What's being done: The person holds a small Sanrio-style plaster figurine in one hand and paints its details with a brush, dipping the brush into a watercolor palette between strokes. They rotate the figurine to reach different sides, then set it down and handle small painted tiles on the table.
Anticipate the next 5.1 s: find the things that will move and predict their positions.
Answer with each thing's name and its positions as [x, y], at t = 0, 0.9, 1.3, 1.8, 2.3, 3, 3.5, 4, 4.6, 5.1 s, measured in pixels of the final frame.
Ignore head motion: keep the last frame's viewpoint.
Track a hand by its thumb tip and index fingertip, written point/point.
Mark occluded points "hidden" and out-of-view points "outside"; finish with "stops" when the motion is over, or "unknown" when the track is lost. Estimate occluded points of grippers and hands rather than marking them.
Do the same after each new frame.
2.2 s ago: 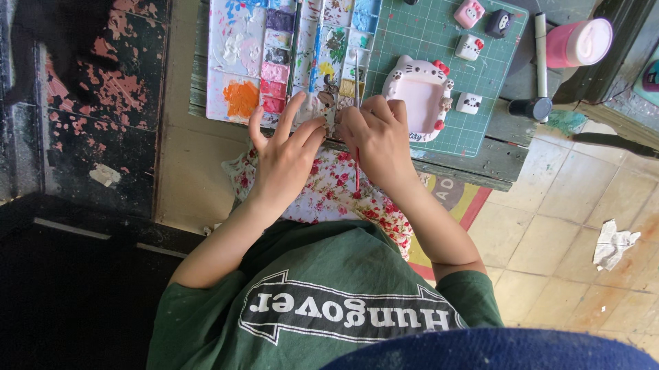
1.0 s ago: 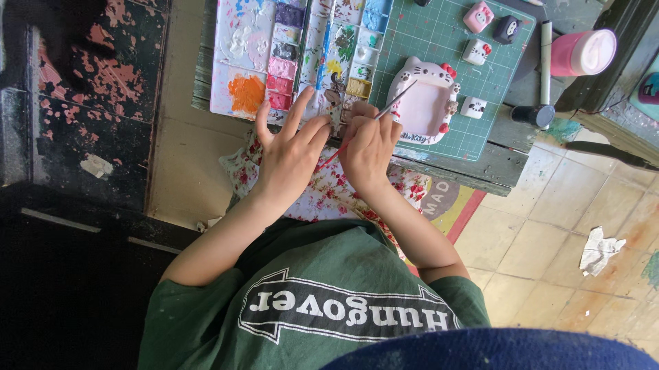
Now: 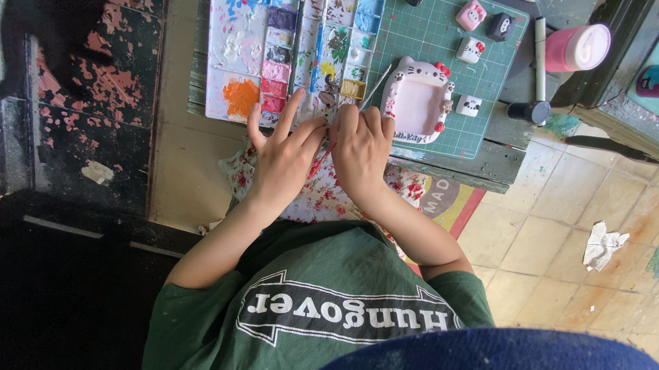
thin red-handled paintbrush: [350, 121] [349, 126] [352, 123] [364, 122] [360, 122] [368, 119] [447, 122] [411, 148] [403, 165] hidden
left hand: [315, 138]/[323, 128] [315, 140]/[321, 131] [316, 138]/[321, 131] [320, 136]/[323, 131] [317, 138]/[323, 130] [318, 137]/[323, 129] [324, 146]/[318, 134] [363, 145]/[365, 133] [313, 140]/[315, 133] [291, 128]/[283, 123]
right hand: [339, 122]/[342, 125] [337, 117]/[344, 126] [341, 120]/[343, 123] [351, 120]/[354, 121] [338, 117]/[350, 121] [354, 121]/[359, 120] [402, 114]/[432, 128] [369, 141]/[403, 144] [397, 163]/[392, 156] unknown

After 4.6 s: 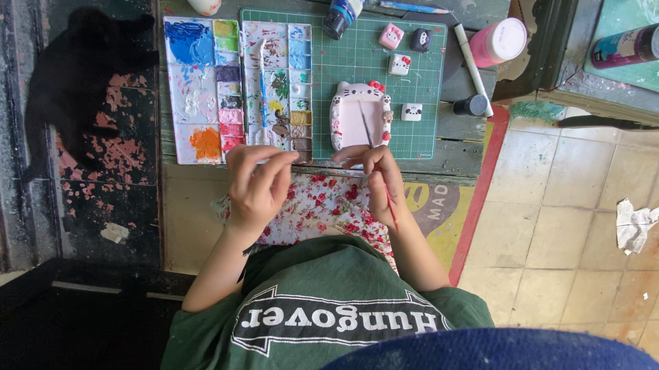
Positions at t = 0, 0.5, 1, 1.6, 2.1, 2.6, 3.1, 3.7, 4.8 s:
Hello Kitty plaster tray: [360, 120] [360, 120] [360, 120] [393, 118] [407, 119] [419, 109] stops
left hand: [294, 161]/[294, 154] [276, 154]/[267, 151] [247, 147]/[234, 143] [281, 146]/[267, 143] [291, 146]/[277, 142] [295, 45]/[284, 46] [257, 32]/[255, 24] [315, 188]/[319, 179] [332, 156]/[330, 155]

